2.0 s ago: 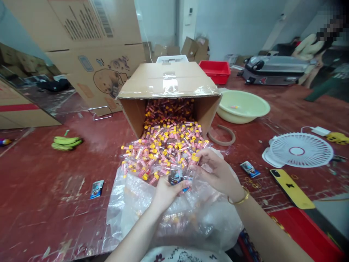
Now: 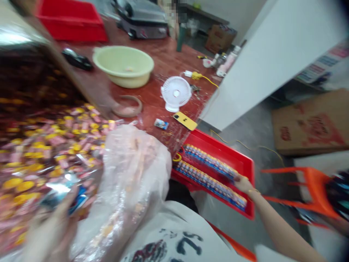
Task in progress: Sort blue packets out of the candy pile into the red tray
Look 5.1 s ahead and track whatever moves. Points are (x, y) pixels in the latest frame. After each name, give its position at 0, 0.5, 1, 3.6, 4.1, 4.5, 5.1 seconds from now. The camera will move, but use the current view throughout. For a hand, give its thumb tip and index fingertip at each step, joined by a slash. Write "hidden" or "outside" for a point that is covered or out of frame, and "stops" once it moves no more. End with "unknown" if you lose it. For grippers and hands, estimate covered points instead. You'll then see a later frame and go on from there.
stack of blue packet sleeves: hidden (53, 215) (38, 228) hidden (44, 214) (56, 207) (63, 202)
pink candy tube with yellow cap: hidden hidden (74, 151) (235, 173) hidden hidden hidden
pink candy tube with yellow cap: hidden hidden hidden hidden hidden (59, 167) (52, 180)
right hand: (233, 177)/(234, 179) (87, 156)/(79, 155) (67, 160)/(59, 151) (230, 171)/(228, 171) (63, 146)/(71, 141) (59, 174)/(65, 158) (48, 187)/(55, 173)

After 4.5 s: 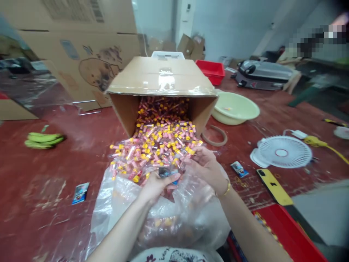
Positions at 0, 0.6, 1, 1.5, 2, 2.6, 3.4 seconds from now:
stack of blue packet sleeves: (168, 175) (175, 176) (175, 175) (173, 175) (171, 180) (172, 176) (177, 176)
pink candy tube with yellow cap: (189, 156) (187, 162) (191, 161) (187, 168) (185, 164) (189, 160) (189, 175)
left hand: (180, 174)/(179, 174) (187, 180)/(182, 181) (187, 173)/(185, 172) (179, 166)/(182, 172) (183, 182)/(182, 183) (186, 181)/(182, 182) (190, 176)/(190, 174)
right hand: (188, 160)/(192, 153) (185, 165)/(189, 160) (191, 165)/(195, 160) (188, 168)/(191, 163) (186, 168)/(190, 163) (190, 163)/(195, 157) (182, 191)/(190, 168)

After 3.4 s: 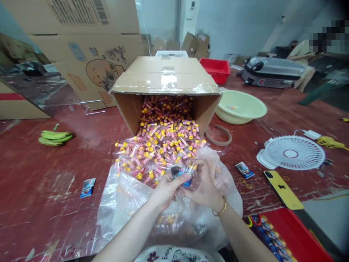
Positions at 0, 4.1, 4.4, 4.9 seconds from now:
stack of blue packet sleeves: (178, 173) (151, 169) (158, 162) (164, 167)
pink candy tube with yellow cap: hidden hidden (196, 138) (187, 140)
left hand: (191, 174)/(191, 172) (163, 163)/(158, 159) (175, 163)/(165, 158) (177, 168)/(168, 165)

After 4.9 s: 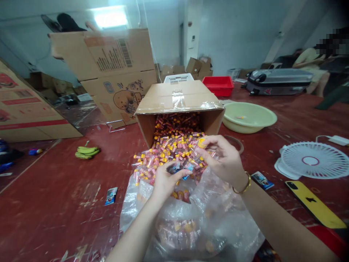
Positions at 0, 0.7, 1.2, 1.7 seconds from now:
pink candy tube with yellow cap: (198, 146) (197, 170) (199, 173) (198, 176)
left hand: (192, 171)/(184, 170) (198, 167)/(198, 169) (202, 171)/(201, 170) (200, 174)/(197, 175)
right hand: (199, 149)/(204, 145) (191, 183)/(198, 163) (194, 186)/(199, 166) (193, 187)/(199, 168)

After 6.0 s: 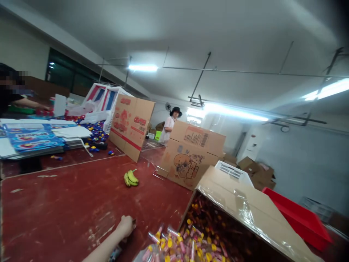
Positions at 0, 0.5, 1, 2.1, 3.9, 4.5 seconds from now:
stack of blue packet sleeves: (133, 224) (129, 221) (169, 249) outside hidden outside
left hand: (135, 226)/(133, 227) (133, 222)/(130, 226) (180, 244)/(181, 248) outside outside outside

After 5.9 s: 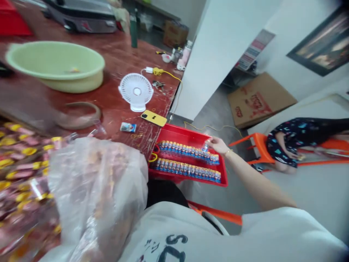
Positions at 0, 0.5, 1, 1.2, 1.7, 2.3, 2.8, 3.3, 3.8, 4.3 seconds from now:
pink candy tube with yellow cap: (207, 146) (219, 173) hidden hidden hidden hidden hidden hidden hidden hidden
pink candy tube with yellow cap: hidden hidden hidden hidden (2, 217) outside outside outside outside outside
right hand: (202, 138)/(205, 141) (220, 163)/(218, 164) (187, 145)/(197, 150) (102, 162)/(116, 166) (2, 215)/outside outside outside outside outside outside

